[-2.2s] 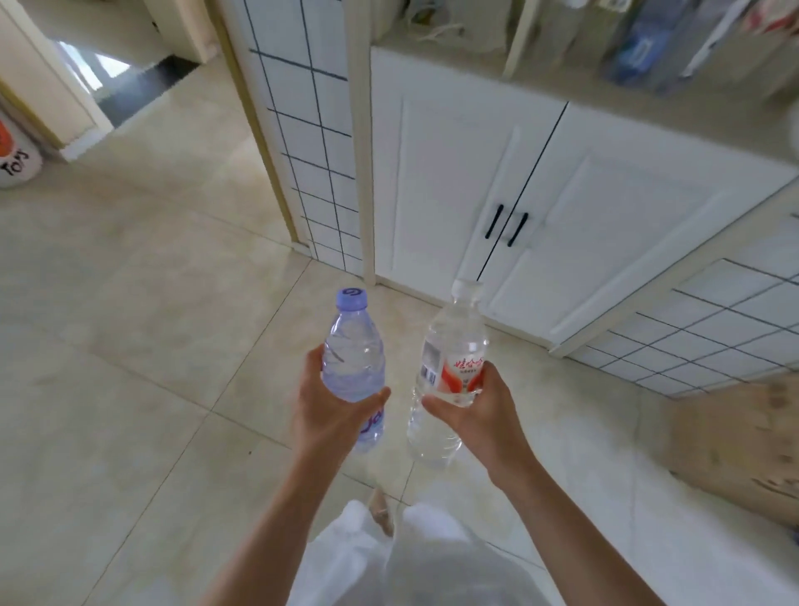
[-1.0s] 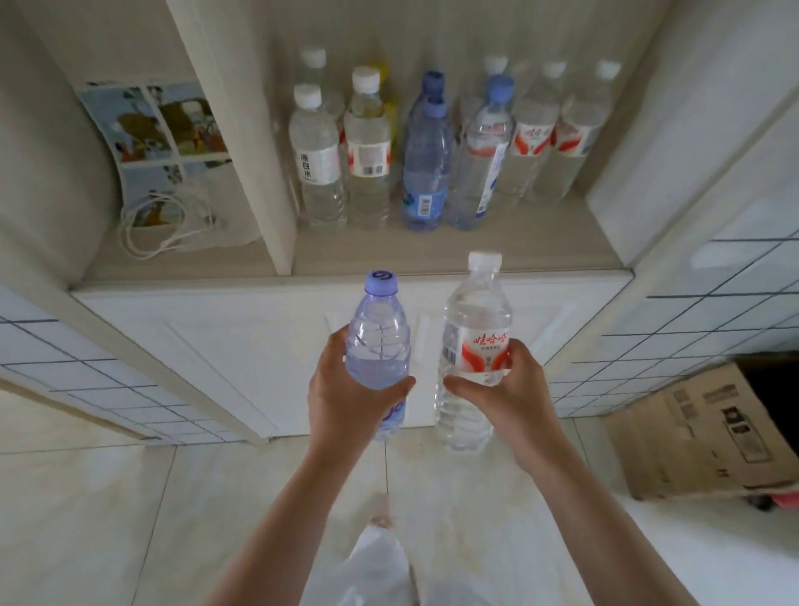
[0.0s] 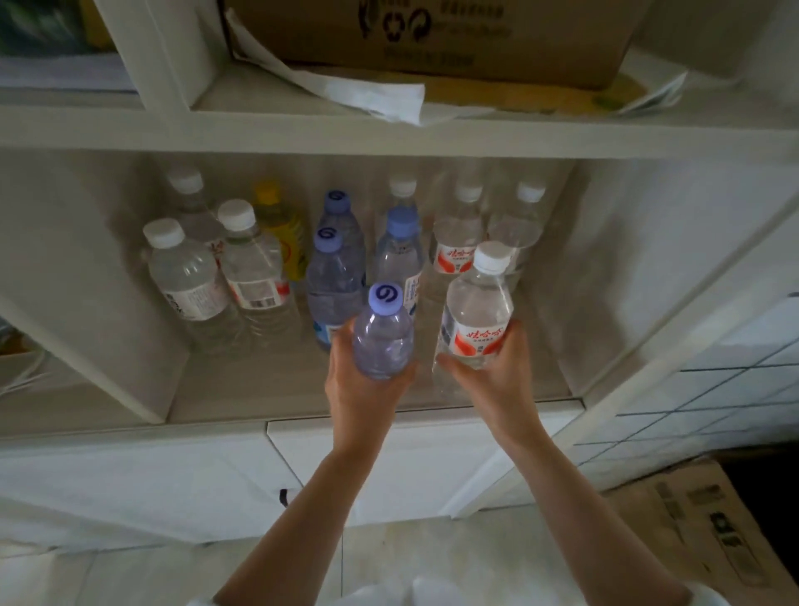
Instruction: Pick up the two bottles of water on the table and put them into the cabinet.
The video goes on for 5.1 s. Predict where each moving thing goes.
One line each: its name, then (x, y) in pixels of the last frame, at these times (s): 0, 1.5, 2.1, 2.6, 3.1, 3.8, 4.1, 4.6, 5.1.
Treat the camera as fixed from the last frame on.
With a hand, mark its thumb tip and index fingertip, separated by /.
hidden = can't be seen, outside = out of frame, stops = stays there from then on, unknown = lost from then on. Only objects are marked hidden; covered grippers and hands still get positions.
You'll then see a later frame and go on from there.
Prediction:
blue-capped water bottle: (383, 340) (442, 290) (440, 286) (455, 291) (455, 291) hidden hidden hidden hidden
clear water bottle with red label: (474, 324) (532, 280) (531, 278) (533, 286) hidden hidden hidden hidden hidden
left hand: (417, 360)/(366, 317) (472, 330)/(433, 290) (472, 333)/(431, 291) (419, 424)/(415, 395) outside unknown
right hand: (436, 358)/(482, 314) (495, 326)/(538, 284) (495, 330)/(534, 290) (489, 407)/(500, 377) outside unknown

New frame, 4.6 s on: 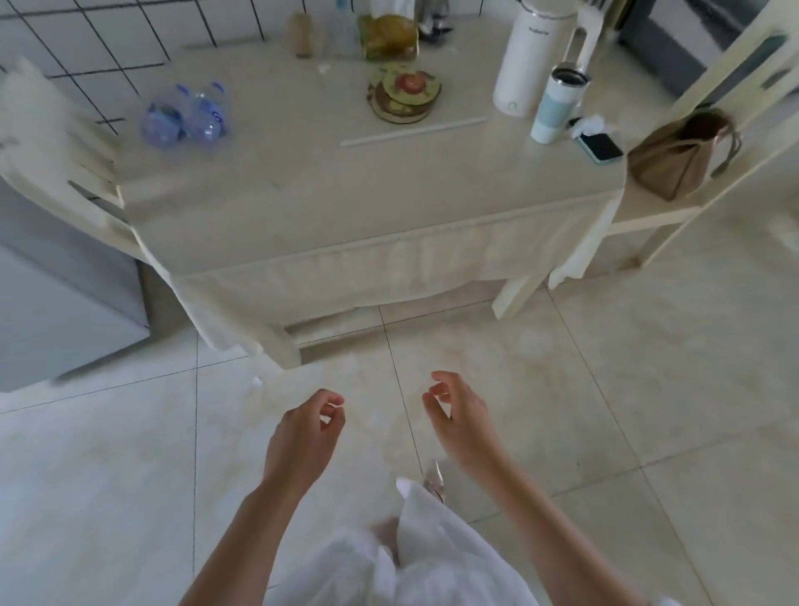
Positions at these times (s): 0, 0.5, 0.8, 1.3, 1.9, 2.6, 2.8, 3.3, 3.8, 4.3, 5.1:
blue-capped water bottle: (167, 120) (167, 120) (167, 120) (167, 120) (170, 113) (175, 121) (178, 126) (192, 120) (247, 123) (410, 198) (651, 408)
blue-capped water bottle: (206, 117) (206, 117) (206, 117) (206, 117) (211, 117) (210, 119) (217, 122) (251, 115) (320, 140) (470, 248) (620, 495)
left hand: (339, 411)/(345, 406) (306, 272)/(311, 269) (275, 223)/(278, 220) (189, 143)/(191, 139) (174, 110)/(152, 108) (181, 115)/(159, 113) (183, 114)/(165, 119) (196, 113)/(189, 111) (249, 112)/(252, 123) (413, 193)/(409, 191) (627, 410)/(675, 399)
right hand: (425, 396)/(431, 377) (370, 239)/(371, 235) (326, 186)/(328, 185) (234, 122)/(241, 128) (185, 93)/(211, 112) (181, 97)/(204, 111) (192, 99)/(210, 118) (231, 97)/(240, 104) (294, 129)/(311, 122) (444, 228)/(472, 229) (628, 452)/(646, 489)

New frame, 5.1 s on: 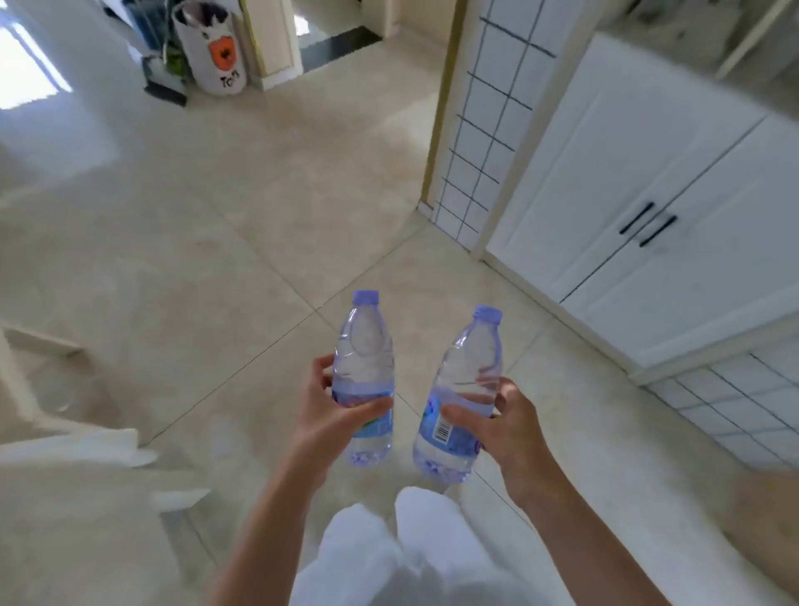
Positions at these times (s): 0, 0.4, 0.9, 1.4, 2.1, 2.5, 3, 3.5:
blue-capped water bottle: (363, 379) (570, 301) (726, 202) (793, 87) outside outside outside outside
blue-capped water bottle: (462, 396) (664, 346) (787, 256) outside outside outside outside outside
left hand: (389, 407)/(352, 365) (563, 342)/(523, 299) (694, 253)/(661, 216) (761, 142)/(734, 118) outside outside outside outside
right hand: (441, 408)/(462, 389) (621, 367)/(644, 351) (733, 279)/(756, 272) (778, 168)/outside outside outside outside outside

